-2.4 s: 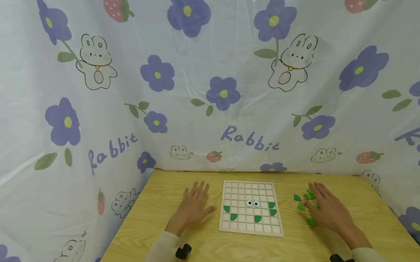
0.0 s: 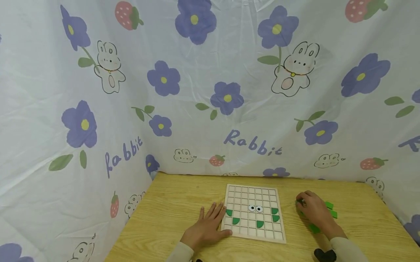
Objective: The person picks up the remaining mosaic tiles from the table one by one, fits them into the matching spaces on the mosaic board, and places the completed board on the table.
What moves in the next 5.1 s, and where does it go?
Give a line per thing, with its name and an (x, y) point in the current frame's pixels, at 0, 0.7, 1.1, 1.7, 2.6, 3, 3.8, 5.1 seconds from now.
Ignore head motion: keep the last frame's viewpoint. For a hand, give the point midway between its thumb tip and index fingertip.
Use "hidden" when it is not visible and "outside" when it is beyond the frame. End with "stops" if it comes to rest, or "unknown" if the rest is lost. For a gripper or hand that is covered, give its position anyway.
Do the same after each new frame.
dark green quarter-circle tile: (300, 202) (285, 196) (272, 195) (254, 194) (238, 198) (233, 200) (230, 200) (230, 201)
right hand: (288, 201) (274, 196) (263, 196) (246, 194) (230, 197) (225, 198) (223, 200) (234, 196)

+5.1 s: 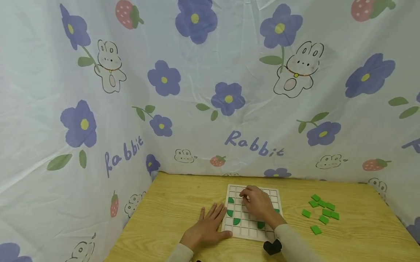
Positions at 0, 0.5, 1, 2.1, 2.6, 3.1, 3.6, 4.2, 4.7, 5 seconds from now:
light green square tile: (306, 213) (306, 213) hidden (306, 214) (306, 214) (307, 214) (305, 212) (294, 208) (282, 205) (275, 204)
right hand: (235, 196) (254, 193) (269, 195) (295, 212) (295, 215) (295, 214) (294, 211) (284, 207) (273, 204) (266, 203)

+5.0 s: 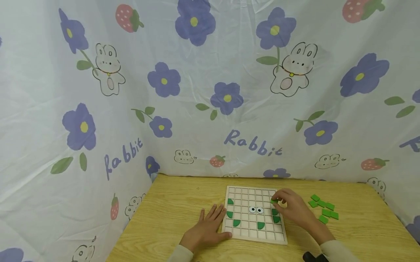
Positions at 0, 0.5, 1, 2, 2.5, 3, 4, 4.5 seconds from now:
light green square tile: (274, 202) (261, 200) (252, 198) (236, 204) (232, 207) stops
right hand: (265, 201) (252, 200) (244, 197) (228, 204) (226, 208) (224, 207) (226, 206) (236, 203)

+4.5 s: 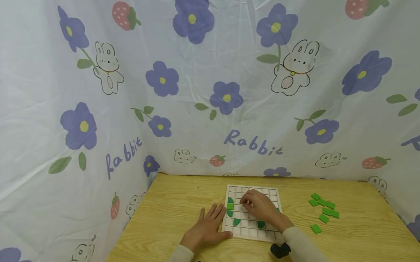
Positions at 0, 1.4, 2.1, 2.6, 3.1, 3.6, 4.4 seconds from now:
light green square tile: (313, 202) (313, 202) (313, 202) (312, 202) (311, 202) (309, 201) (294, 197)
right hand: (235, 203) (288, 196) (302, 196) (301, 200) (301, 201) (299, 198) (284, 195)

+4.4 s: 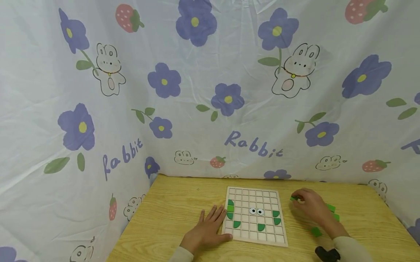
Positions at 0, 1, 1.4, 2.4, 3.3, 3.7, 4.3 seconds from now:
light green square tile: (294, 199) (265, 194) (252, 199) (239, 209) stops
right hand: (284, 198) (256, 195) (244, 199) (231, 208) (231, 210) (231, 210) (242, 205)

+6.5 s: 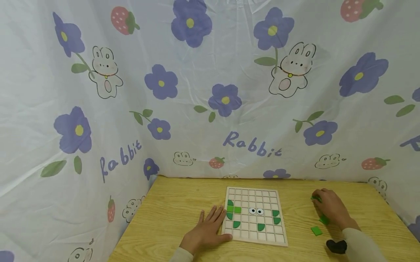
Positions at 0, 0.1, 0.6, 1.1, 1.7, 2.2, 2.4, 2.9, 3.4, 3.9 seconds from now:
light green square tile: (316, 199) (316, 199) (316, 197) (313, 195) (306, 194) (292, 195) (288, 194) (275, 195) (262, 197) (250, 204)
right hand: (304, 198) (304, 198) (305, 196) (301, 195) (294, 195) (283, 194) (277, 194) (265, 195) (253, 197) (243, 203)

